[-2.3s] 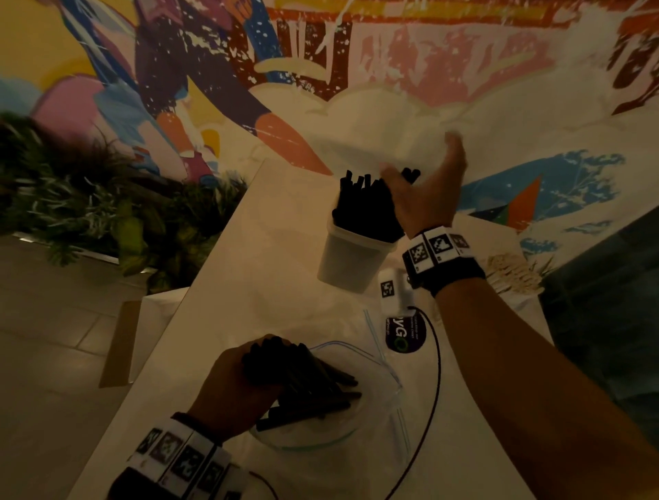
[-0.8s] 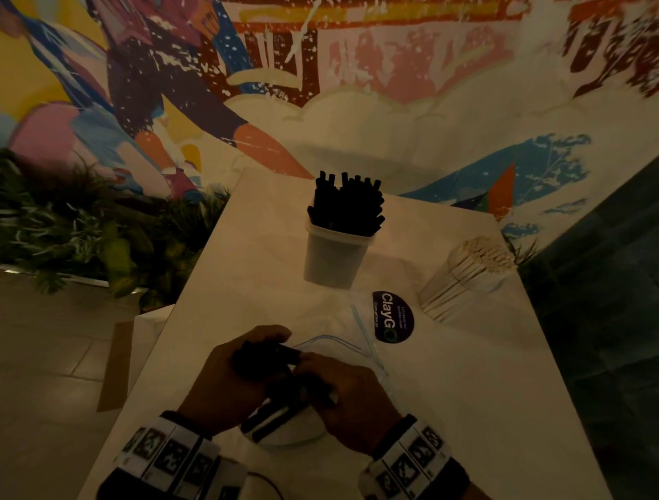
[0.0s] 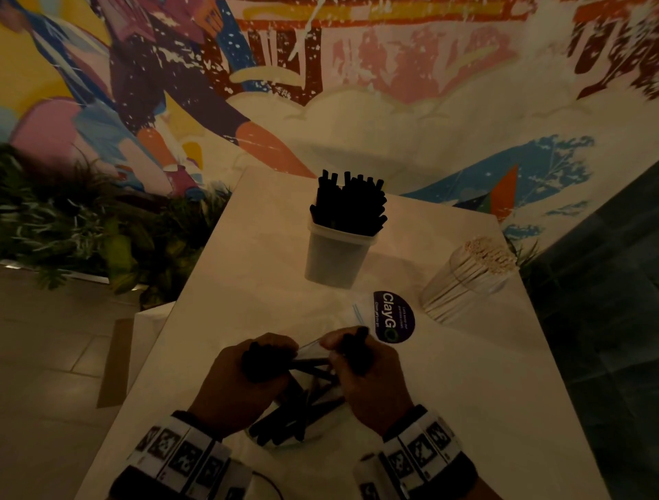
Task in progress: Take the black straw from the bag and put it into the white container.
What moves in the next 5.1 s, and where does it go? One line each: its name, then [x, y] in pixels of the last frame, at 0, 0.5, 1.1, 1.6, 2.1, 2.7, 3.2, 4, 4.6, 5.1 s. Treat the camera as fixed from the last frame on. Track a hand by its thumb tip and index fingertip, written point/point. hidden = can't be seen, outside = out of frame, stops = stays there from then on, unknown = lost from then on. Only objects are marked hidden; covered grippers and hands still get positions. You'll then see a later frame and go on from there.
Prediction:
bunch of black straws: [350, 356] [356, 360] [422, 226] [384, 186] [364, 184] [343, 174] hidden hidden hidden hidden
bunch of black straws: hidden hidden hidden hidden hidden hidden hidden hidden [311, 384] [366, 358]
bunch of black straws: [268, 366] [267, 365] [265, 363] [261, 361] [258, 360] [256, 361] [259, 358] [267, 359] [270, 358] [272, 361]
left hand: [285, 374]/[299, 347] [287, 369]/[294, 360] [282, 364]/[288, 355] [280, 364]/[284, 354] [279, 362]/[283, 354] [275, 364]/[283, 354] [282, 361]/[286, 351] [285, 367]/[292, 336] [298, 368]/[304, 340] [287, 370]/[292, 355]
right hand: [334, 348]/[325, 340] [327, 353]/[340, 363] [390, 200]/[384, 203] [366, 163]/[364, 167] [343, 171]/[398, 144] [325, 148]/[356, 100] [329, 185]/[350, 172] [279, 391]/[287, 342] [292, 374]/[302, 364] [349, 334]/[343, 329]

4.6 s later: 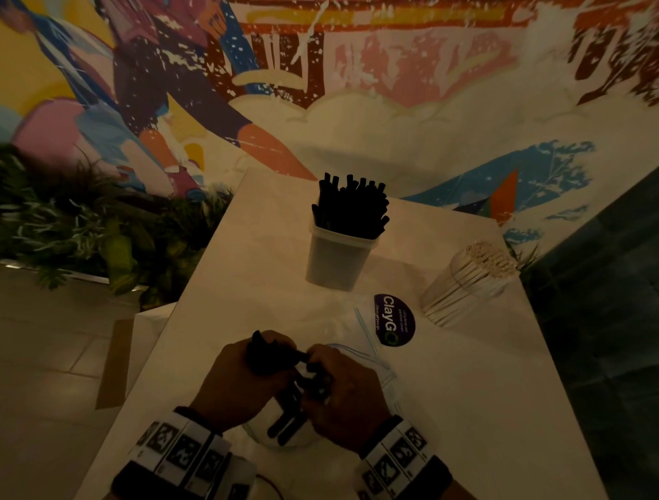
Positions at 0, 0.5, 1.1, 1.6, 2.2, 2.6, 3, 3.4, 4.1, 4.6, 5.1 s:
bunch of black straws: [312, 387] [367, 361] [381, 354] [448, 218] [398, 171] [378, 186] [361, 179] hidden hidden hidden hidden
bunch of black straws: hidden hidden [304, 408] [304, 408] [304, 408] [304, 408] [304, 408] [304, 408] [304, 408] [286, 421] [329, 390]
bunch of black straws: [271, 361] [273, 364] [273, 367] [274, 368] [272, 367] [273, 366] [274, 366] [271, 365] [272, 365] [271, 362] [273, 374]
left hand: [299, 371]/[306, 342] [288, 373]/[293, 357] [283, 374]/[296, 354] [285, 373]/[293, 357] [282, 370]/[291, 358] [282, 371]/[291, 359] [280, 370]/[292, 359] [280, 368]/[290, 357] [280, 370]/[294, 352] [282, 364]/[284, 364] [289, 371]/[295, 362]
right hand: [293, 377]/[303, 367] [350, 338]/[345, 332] [361, 342]/[365, 342] [435, 192]/[434, 186] [389, 118]/[385, 152] [357, 158]/[376, 182] [346, 148]/[390, 112] [328, 177]/[347, 150] [332, 231]/[345, 185] [272, 427]/[289, 345] [313, 387]/[309, 379]

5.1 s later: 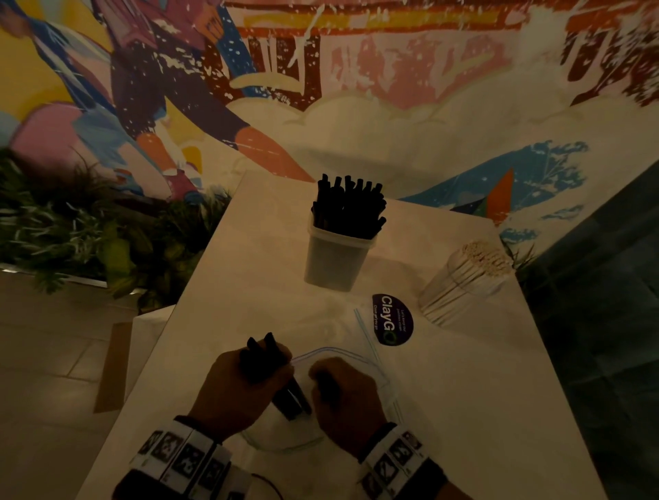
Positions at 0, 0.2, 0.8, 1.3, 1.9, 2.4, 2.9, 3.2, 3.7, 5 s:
clear plastic zip bag: [321, 397] [320, 397] [319, 398] [321, 396] [326, 395] [326, 392] [326, 392] [327, 392] [328, 394] [331, 408]
bunch of black straws: [328, 388] [360, 353] [344, 362] [371, 342] [462, 132] [381, 179] [380, 173] hidden hidden hidden
bunch of black straws: [273, 373] [279, 373] [280, 373] [275, 374] [274, 373] [270, 370] [273, 370] [273, 370] [276, 369] [350, 372]
left hand: [289, 370]/[295, 361] [297, 373]/[298, 357] [296, 373]/[305, 369] [286, 375]/[297, 354] [282, 372]/[293, 354] [278, 369]/[289, 358] [282, 369]/[291, 359] [281, 368]/[292, 359] [285, 369]/[293, 357] [310, 470]/[286, 355]
right hand: [313, 385]/[308, 378] [344, 350]/[336, 352] [324, 360]/[330, 354] [341, 354]/[352, 347] [402, 123]/[422, 124] [351, 175]/[361, 183] [369, 134]/[429, 105] [337, 183]/[343, 195] [316, 199]/[344, 164] [332, 361]/[332, 366]

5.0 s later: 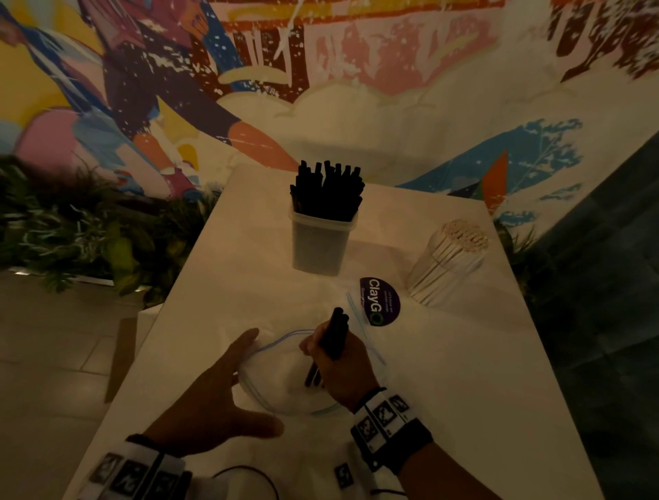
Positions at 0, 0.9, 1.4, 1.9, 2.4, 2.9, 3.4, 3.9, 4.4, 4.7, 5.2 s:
clear plastic zip bag: [306, 376] [380, 379] [360, 382] [329, 355] [322, 364] [305, 368] [303, 376] [321, 379] [315, 370] [314, 365] [315, 372]
bunch of black straws: [328, 346] [446, 375] [469, 394] [466, 377] [465, 381] [417, 407] [442, 422] [456, 404] [404, 345] [414, 344] [416, 382]
left hand: [283, 431]/[265, 331] [350, 424]/[337, 362] [258, 314]/[271, 315] [231, 297]/[242, 283] [209, 266]/[223, 260] [271, 362]/[258, 349] [234, 410]/[240, 435] [240, 423]/[206, 441] [247, 330]/[230, 349] [233, 316]/[237, 330] [238, 357]/[233, 391]
right hand: [312, 337]/[311, 340] [398, 363]/[411, 377] [423, 363]/[449, 389] [418, 353]/[446, 384] [417, 364]/[431, 377] [371, 381]/[363, 389] [402, 388]/[400, 394] [419, 388]/[435, 408] [371, 318]/[381, 330] [377, 311]/[390, 329] [375, 354]/[390, 368]

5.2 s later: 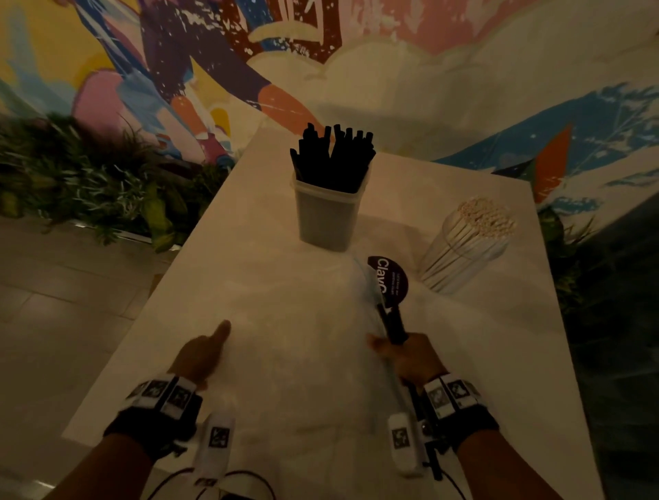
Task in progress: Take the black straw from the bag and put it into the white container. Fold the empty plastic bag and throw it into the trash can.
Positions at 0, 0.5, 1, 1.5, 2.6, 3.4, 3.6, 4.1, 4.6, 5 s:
clear plastic zip bag: [304, 345] [327, 355] [325, 334] stops
bunch of black straws: [408, 371] [438, 406] [476, 384] [396, 108] [350, 99] hidden hidden hidden hidden hidden
left hand: [230, 321]/[225, 353] [261, 312]/[252, 327] [255, 264]/[238, 255] [335, 179]/[316, 146] [335, 184]/[312, 148] [334, 177]/[311, 143] [333, 183]/[308, 141] [344, 177]/[334, 125] [298, 137]/[273, 102] [293, 266]/[281, 284]
right hand: [368, 337]/[382, 353] [404, 374]/[414, 389] [446, 353]/[450, 372] [369, 88]/[354, 91] [322, 81]/[317, 89] [304, 137]/[328, 127] [304, 139]/[328, 128] [326, 138]/[341, 137] [369, 113]/[381, 109] [400, 307]/[417, 324]

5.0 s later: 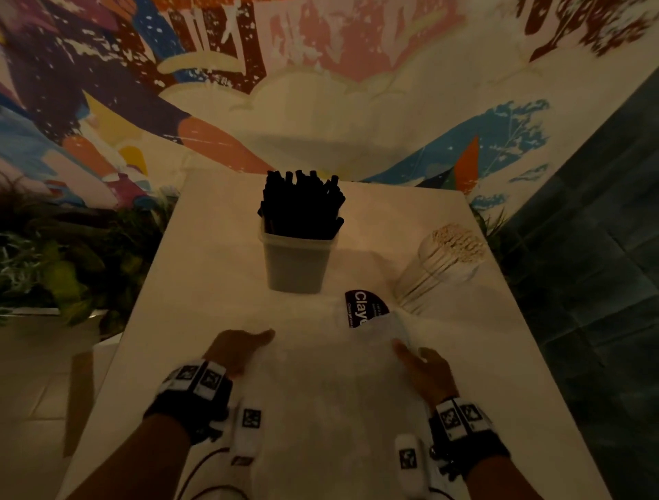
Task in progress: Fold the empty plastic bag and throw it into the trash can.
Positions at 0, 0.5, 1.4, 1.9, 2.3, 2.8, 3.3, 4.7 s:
clear plastic zip bag: [327, 397] [338, 417] outside outside outside outside outside outside
left hand: [272, 326]/[261, 348] [260, 315]/[252, 330] [320, 420]/[326, 415] outside/[356, 454] [340, 458]/[333, 415] [295, 398]/[316, 426] [446, 454]/[448, 401] [344, 400]/[368, 392]
right hand: [393, 344]/[409, 354] [429, 355]/[422, 349] [526, 418]/[528, 415] [531, 478]/[503, 460] [510, 437]/[490, 412] [554, 448]/[579, 475] [562, 468]/[539, 487] [499, 489]/[511, 489]

